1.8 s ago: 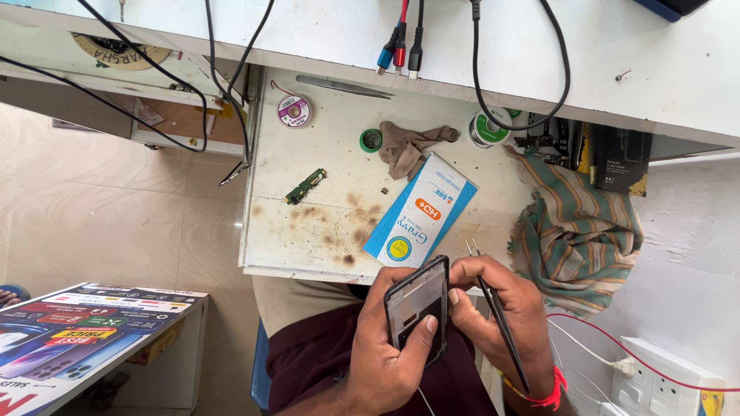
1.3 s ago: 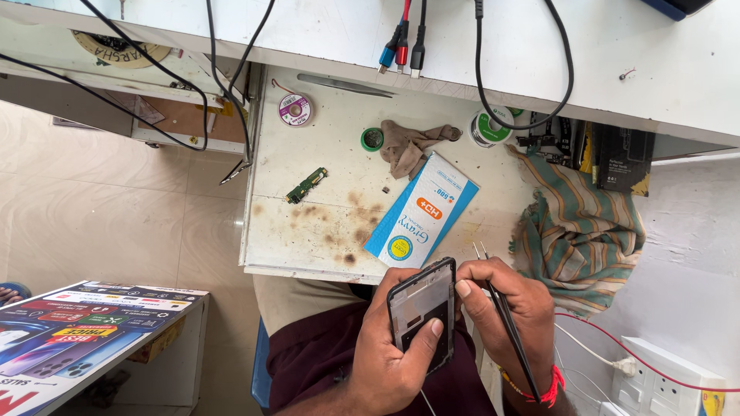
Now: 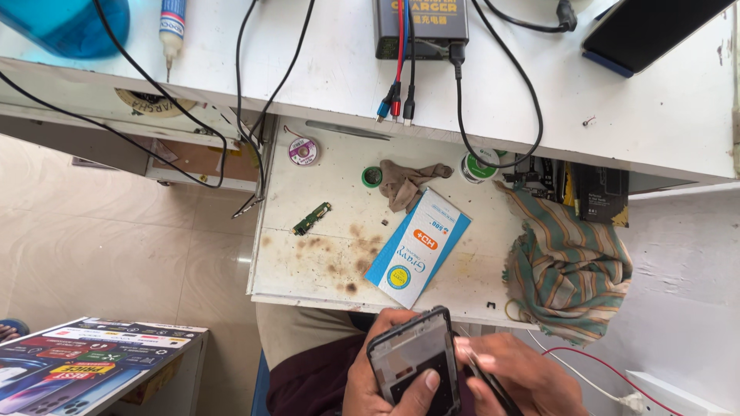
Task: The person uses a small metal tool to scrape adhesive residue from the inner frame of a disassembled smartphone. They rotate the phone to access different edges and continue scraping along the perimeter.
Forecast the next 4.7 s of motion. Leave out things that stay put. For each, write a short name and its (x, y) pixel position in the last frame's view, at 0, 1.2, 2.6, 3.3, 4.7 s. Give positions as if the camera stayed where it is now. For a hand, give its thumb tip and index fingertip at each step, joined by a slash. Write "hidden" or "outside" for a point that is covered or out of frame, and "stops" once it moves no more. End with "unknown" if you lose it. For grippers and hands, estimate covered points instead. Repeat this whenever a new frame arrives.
disassembled smartphone frame: (416, 367) (415, 354) (431, 379) (449, 397) (434, 387)
black tweezers with metal tips: (490, 382) (490, 384) (498, 390) (518, 388) (520, 381)
left hand: (434, 369)/(421, 322) (431, 360)/(431, 325) (445, 388)/(448, 342) (459, 414)/(471, 374) (443, 394)/(447, 330)
right hand: (478, 375)/(490, 353) (461, 358)/(466, 340) (466, 354)/(476, 344) (475, 379)/(489, 351) (489, 356)/(498, 333)

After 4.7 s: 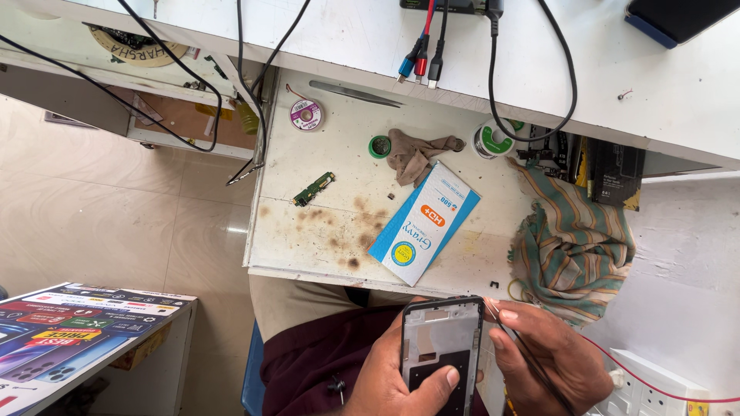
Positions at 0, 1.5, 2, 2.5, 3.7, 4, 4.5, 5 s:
disassembled smartphone frame: (442, 364) (438, 370) (437, 370) (442, 380) (457, 388) (461, 388) (447, 378) (448, 369)
black tweezers with metal tips: (531, 361) (557, 373) (557, 374) (554, 378) (530, 371) (537, 370) (551, 379) (534, 362)
left hand: (452, 372)/(456, 307) (443, 389)/(459, 336) (447, 379)/(460, 310) (456, 386)/(474, 321) (466, 403)/(483, 365) (474, 403)/(490, 368) (464, 393)/(478, 350) (460, 376)/(465, 299)
right hand: (498, 335)/(510, 312) (499, 338)/(500, 323) (502, 342)/(506, 324) (495, 352)/(499, 333) (470, 362)/(477, 332) (491, 371)/(498, 329) (493, 369)/(499, 346) (500, 338)/(503, 318)

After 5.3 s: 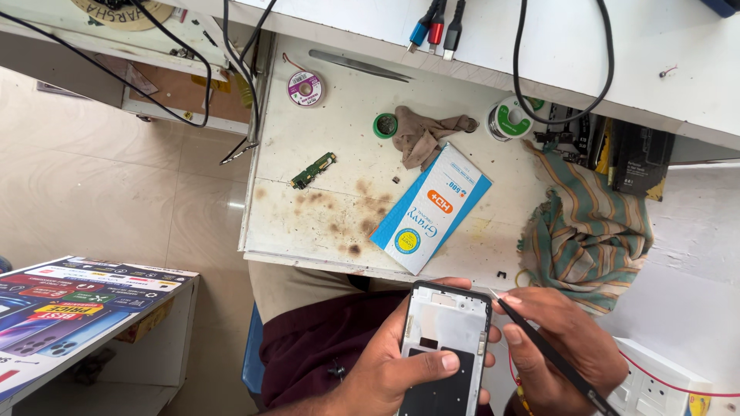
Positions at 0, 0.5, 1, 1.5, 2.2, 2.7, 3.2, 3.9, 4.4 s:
disassembled smartphone frame: (445, 352) (439, 349) (437, 349) (437, 351) (454, 374) (451, 380) (448, 377) (443, 373) (440, 368)
black tweezers with metal tips: (550, 351) (547, 349) (527, 349) (532, 350) (533, 357) (528, 371) (523, 382) (512, 391) (502, 398)
left hand: (450, 358)/(463, 286) (450, 349)/(457, 278) (448, 347)/(453, 278) (449, 347)/(455, 279) (467, 387)/(478, 318) (463, 397)/(479, 321) (457, 393)/(476, 331) (451, 392)/(472, 331) (455, 386)/(474, 331)
right hand: (514, 322)/(519, 300) (512, 327)/(516, 299) (491, 330)/(500, 297) (492, 328)/(501, 302) (492, 344)/(485, 319) (480, 359)/(471, 336) (477, 377)/(464, 348) (457, 362)/(452, 348) (454, 373)/(449, 361)

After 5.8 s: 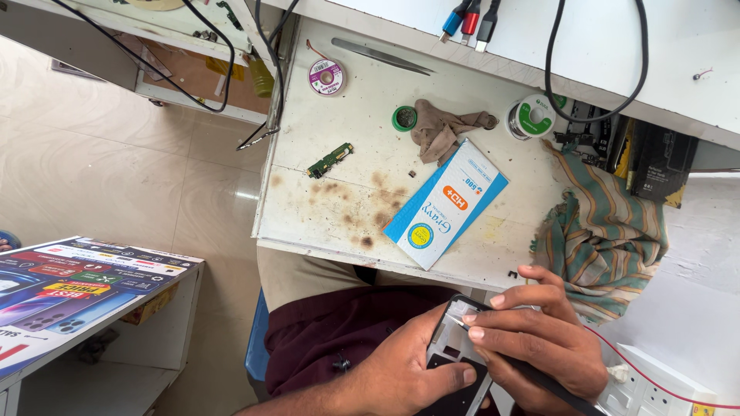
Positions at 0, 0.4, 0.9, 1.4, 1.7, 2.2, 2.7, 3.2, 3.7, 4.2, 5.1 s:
disassembled smartphone frame: (456, 362) (452, 356) (447, 354) (447, 350) (439, 349) (441, 351) (438, 348) (442, 351) stops
black tweezers with metal tips: (532, 373) (524, 379) (515, 384) (521, 354) (512, 357) (508, 364) (507, 359) (508, 361) (507, 373) (513, 364) (513, 367)
left hand: (473, 377)/(490, 320) (473, 369)/(489, 316) (470, 362)/(487, 313) (445, 311)/(490, 287) (426, 277)/(487, 282) (429, 276)/(499, 284) (424, 269)/(492, 284) (425, 275)/(485, 288) (420, 287)/(483, 294) (426, 280)/(488, 296) (426, 278)/(496, 288)
right hand: (474, 346)/(476, 331) (468, 355)/(466, 342) (453, 363)/(455, 348) (471, 334)/(480, 317) (460, 338)/(470, 314) (458, 351)/(466, 330) (459, 340)/(463, 323) (462, 339)/(467, 322) (455, 357)/(464, 343) (461, 341)/(467, 329) (457, 340)/(467, 329)

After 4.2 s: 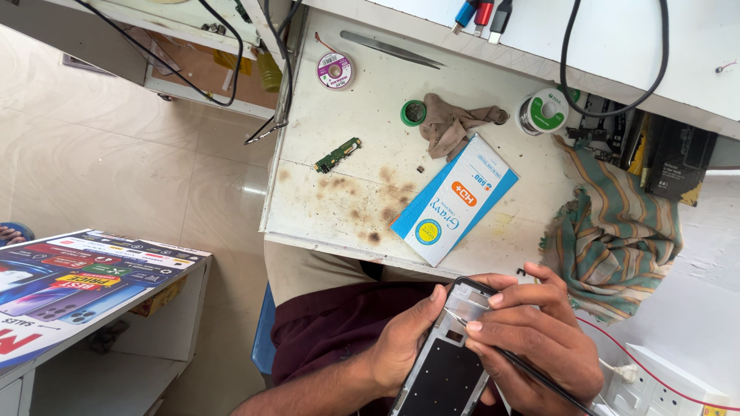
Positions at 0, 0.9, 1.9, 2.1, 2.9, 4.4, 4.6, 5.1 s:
disassembled smartphone frame: (447, 351) (450, 352) (444, 348) (447, 346) (440, 332) (443, 335) stops
black tweezers with metal tips: (520, 364) (519, 368) (527, 361) (532, 344) (481, 376) (490, 381) (495, 376) (508, 361)
left hand: (432, 279)/(495, 295) (432, 276)/(503, 287) (431, 269)/(499, 276) (431, 271)/(497, 280) (420, 251)/(480, 256) (425, 253)/(487, 262) (428, 258)/(489, 269) (433, 258)/(490, 272)
right hand: (466, 340)/(474, 328) (463, 340)/(473, 329) (458, 330)/(467, 323) (471, 317)/(480, 312) (429, 358)/(438, 348) (428, 357)/(439, 352) (428, 357)/(441, 349) (444, 324)/(452, 319)

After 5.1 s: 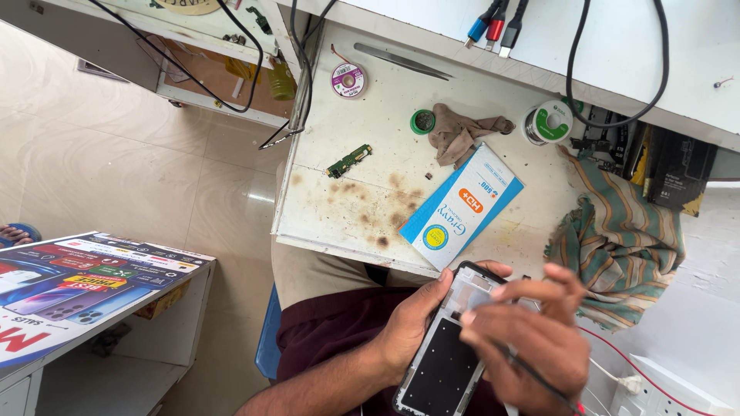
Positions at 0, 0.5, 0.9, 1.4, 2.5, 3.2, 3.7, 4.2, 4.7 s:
disassembled smartphone frame: (453, 341) (450, 344) (451, 349) (458, 358) (455, 290) (436, 297) stops
black tweezers with metal tips: (517, 362) (526, 351) (541, 343) (526, 315) (566, 341) (554, 350) (560, 357) stops
left hand: (441, 261)/(497, 276) (441, 269)/(496, 277) (440, 275)/(499, 282) (468, 288)/(504, 300) (421, 274)/(471, 235) (452, 287)/(442, 244) stops
right hand: (453, 325)/(462, 320) (464, 323)/(477, 312) (483, 310)/(495, 303) (491, 293)/(478, 279) (545, 308)/(544, 267) (532, 332)/(534, 312) (536, 344)/(535, 323) (532, 339)/(541, 319) (537, 339)/(547, 316)

